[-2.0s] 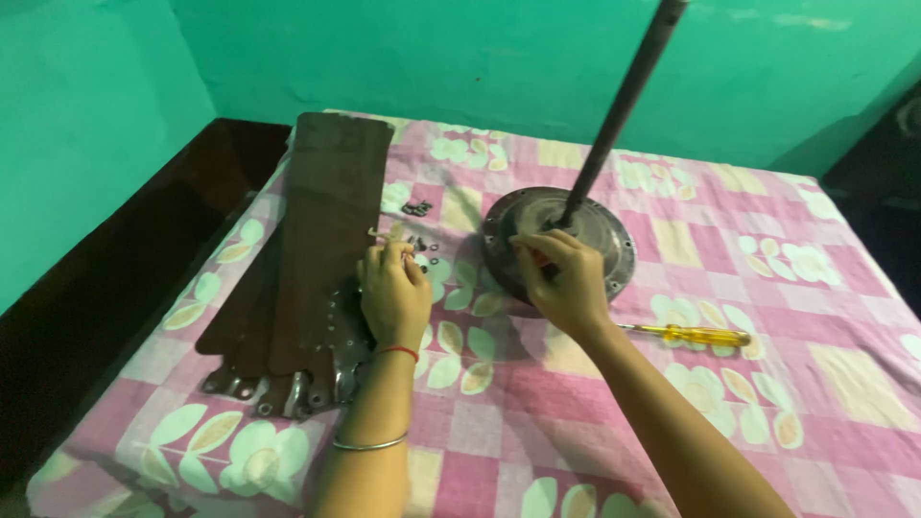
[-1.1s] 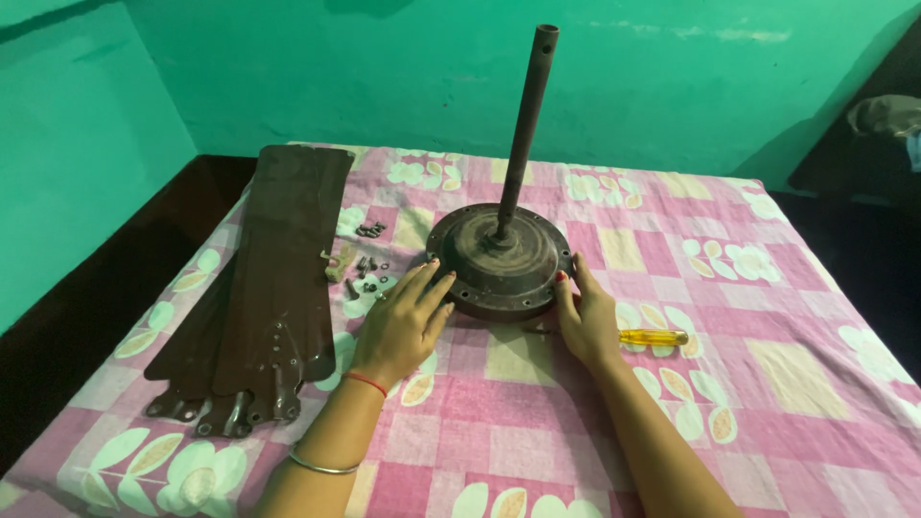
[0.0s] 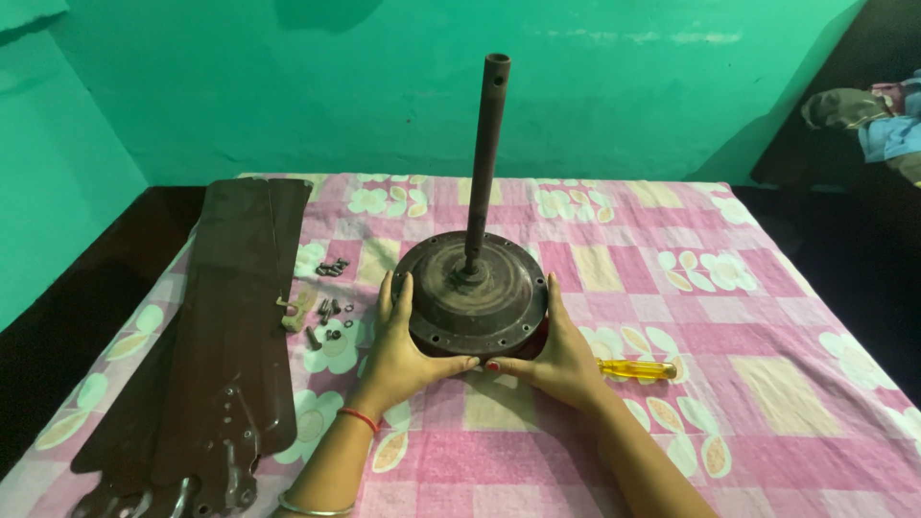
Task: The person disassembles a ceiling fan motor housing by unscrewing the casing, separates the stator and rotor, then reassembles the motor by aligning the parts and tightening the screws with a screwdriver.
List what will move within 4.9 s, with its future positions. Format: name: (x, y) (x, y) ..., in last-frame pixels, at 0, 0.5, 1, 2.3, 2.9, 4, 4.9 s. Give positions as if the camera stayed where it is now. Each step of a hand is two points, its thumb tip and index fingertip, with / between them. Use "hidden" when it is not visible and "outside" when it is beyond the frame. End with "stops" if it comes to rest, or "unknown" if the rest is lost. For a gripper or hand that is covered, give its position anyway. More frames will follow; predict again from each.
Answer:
yellow-handled screwdriver: (612, 368) (612, 368) (612, 368) (612, 368) (582, 373) (637, 332) (622, 349)
left hand: (470, 365)/(400, 268) (480, 362)/(401, 273) (477, 363)/(402, 269) (467, 364)/(402, 266) (485, 356)/(399, 277) stops
right hand: (494, 366)/(557, 274) (490, 371)/(557, 275) (488, 373)/(552, 271) (478, 367)/(562, 273) (570, 385)/(574, 339) (618, 337)/(616, 320) (591, 342)/(594, 338)

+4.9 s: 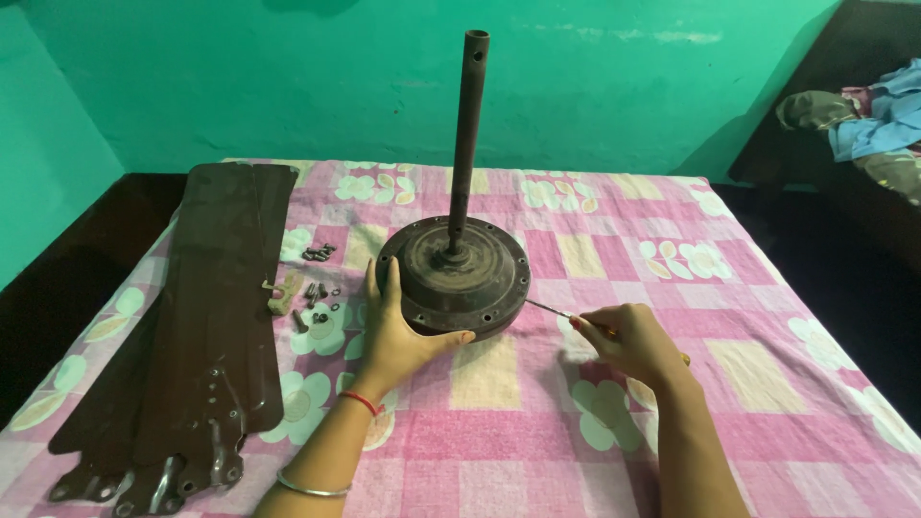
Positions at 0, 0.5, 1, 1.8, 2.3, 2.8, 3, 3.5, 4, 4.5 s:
upper fan motor housing with downrod and stator: (453, 269) (453, 266) (453, 267) (451, 268) (449, 268) (451, 264) (450, 262) (436, 273) stops
yellow-handled screwdriver: (604, 331) (607, 333) (602, 332) (605, 324) (604, 331) (603, 325) (598, 326) (561, 346) (592, 329) (570, 338)
left hand: (468, 338)/(386, 252) (516, 330)/(480, 271) (495, 328)/(474, 287) (475, 334)/(459, 291) (461, 338)/(452, 293) (456, 333)/(451, 287) (459, 335)/(452, 280) (471, 345)/(453, 284) (462, 343)/(444, 286) (440, 344)/(425, 263)
right hand: (575, 326)/(578, 322) (572, 331)/(575, 326) (588, 335)/(587, 330) (573, 320)/(577, 313) (574, 326)/(575, 319) (567, 318)/(570, 311) (564, 320)/(563, 315) (521, 352)/(519, 347) (556, 325)/(556, 319) (538, 333)/(536, 337)

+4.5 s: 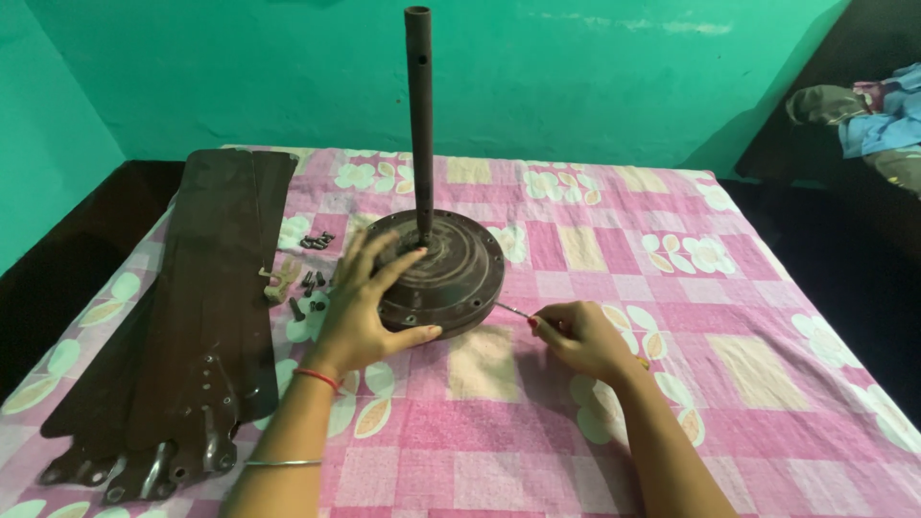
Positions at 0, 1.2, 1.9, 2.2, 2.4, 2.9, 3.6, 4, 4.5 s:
lower fan motor casing with silver rotor ring: (448, 329) (444, 326) (451, 326) (451, 323) (448, 328) (432, 327) (435, 326) (432, 323) (422, 328)
left hand: (437, 336)/(423, 254) (445, 335)/(437, 269) (442, 335)/(436, 268) (442, 335)/(438, 268) (435, 340)/(433, 259) (413, 333)/(358, 231) (413, 333)/(353, 256) (405, 328)/(358, 247) (385, 324)/(358, 243)
right hand: (536, 326)/(534, 330) (540, 330)/(536, 324) (539, 320)/(538, 311) (538, 316)/(531, 303) (537, 322)/(528, 314) (544, 321)/(536, 309) (542, 323)/(537, 308) (534, 322)/(524, 313) (522, 326)/(516, 323)

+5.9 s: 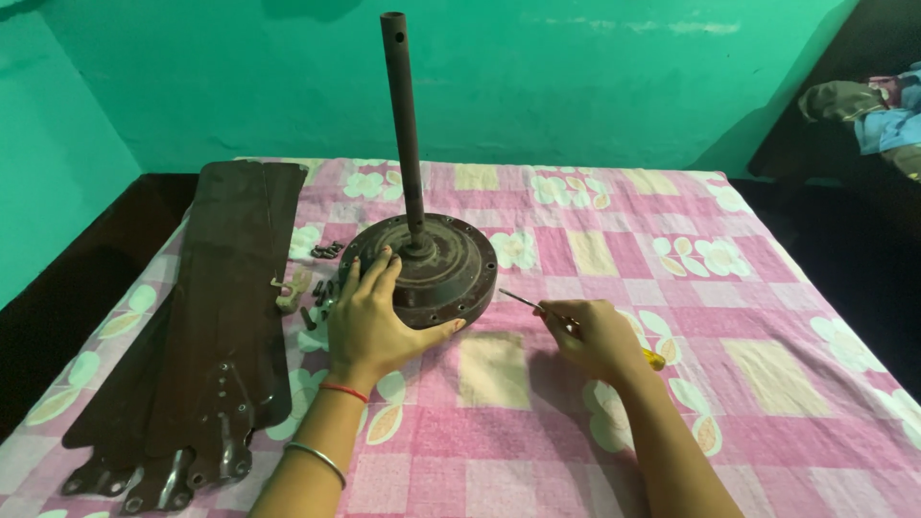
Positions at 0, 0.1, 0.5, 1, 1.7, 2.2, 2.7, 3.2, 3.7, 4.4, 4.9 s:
lower fan motor casing with silver rotor ring: (449, 322) (450, 323) (453, 325) (449, 318) (442, 327) (436, 329) (440, 320) (434, 322) (437, 322) (429, 328) (429, 328)
yellow-handled screwdriver: (578, 325) (576, 326) (572, 327) (566, 331) (566, 328) (559, 329) (562, 327) (564, 319) stops
left hand: (455, 325)/(394, 257) (453, 326)/(394, 260) (444, 331)/(395, 261) (471, 316)/(381, 244) (440, 331)/(386, 256) (433, 335)/(385, 257) (466, 325)/(387, 247) (444, 327)/(383, 249) (440, 332)/(386, 250) (422, 214)/(412, 220) (415, 193)/(426, 202)
right hand: (547, 321)/(540, 311) (543, 322)/(535, 309) (535, 320)/(526, 309) (525, 326)/(521, 317) (536, 324)/(527, 313) (525, 319)/(518, 309) (522, 318)/(521, 309) (533, 319)/(524, 309) stops

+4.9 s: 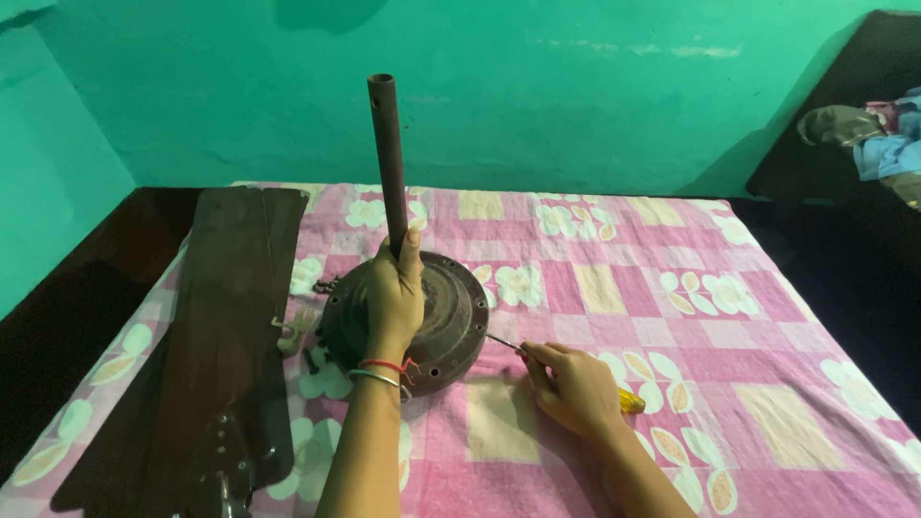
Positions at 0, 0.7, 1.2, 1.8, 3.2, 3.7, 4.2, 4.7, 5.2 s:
upper fan motor housing with downrod and stator: (407, 312) (415, 315) (423, 314) (497, 318) (616, 292) (604, 275) (617, 258) stops
yellow-handled screwdriver: (564, 371) (616, 367) (623, 371) stops
left hand: (414, 234)/(426, 240) (428, 240)/(433, 271) (430, 232)/(439, 261) (540, 219)/(532, 259) (584, 251)/(571, 242) (582, 205)/(567, 223) (619, 234)/(568, 187) (629, 316)/(621, 213) (660, 258)/(551, 248)
right hand: (531, 363)/(522, 347) (560, 375)/(553, 331) (445, 415)/(481, 307) (516, 409)/(600, 305) (662, 294)/(679, 310) (649, 228)/(634, 224) (653, 199)/(628, 220) (661, 203)/(633, 225) (651, 202)/(624, 223)

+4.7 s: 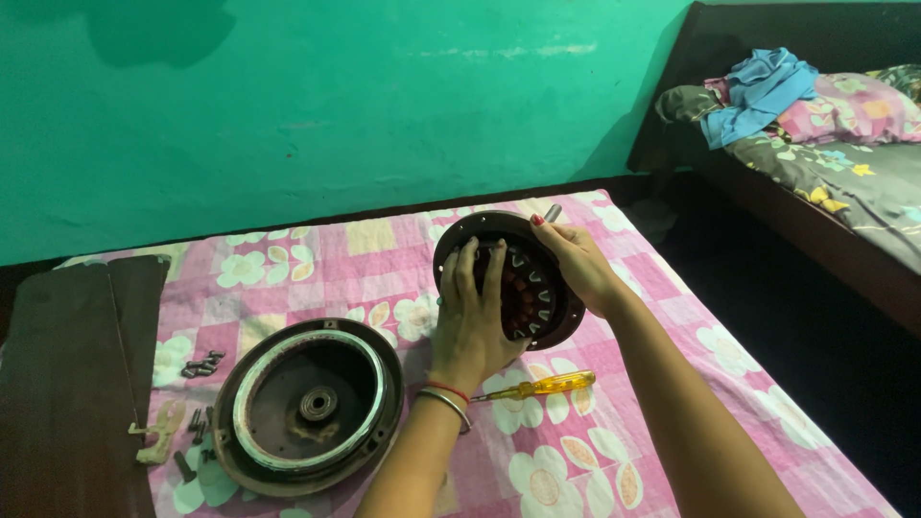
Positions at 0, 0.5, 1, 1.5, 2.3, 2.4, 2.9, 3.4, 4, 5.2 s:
upper fan motor housing with downrod and stator: (509, 281) (503, 281) (497, 286) stops
left hand: (527, 337)/(499, 241) (543, 280)/(442, 279) (520, 330)/(513, 267) (515, 335)/(510, 265) (543, 333)/(465, 256) (529, 341)/(500, 261) (533, 325)/(459, 252) (540, 336)/(451, 260) (544, 305)/(441, 256) (538, 299)/(436, 253)
right hand: (538, 220)/(518, 243) (528, 223)/(509, 243) (514, 225)/(497, 244) (508, 226)/(493, 247) (512, 213)/(500, 251) (528, 210)/(507, 248) (529, 229)/(501, 227) (529, 226)/(508, 237) (529, 226)/(507, 239) (523, 224)/(509, 245)

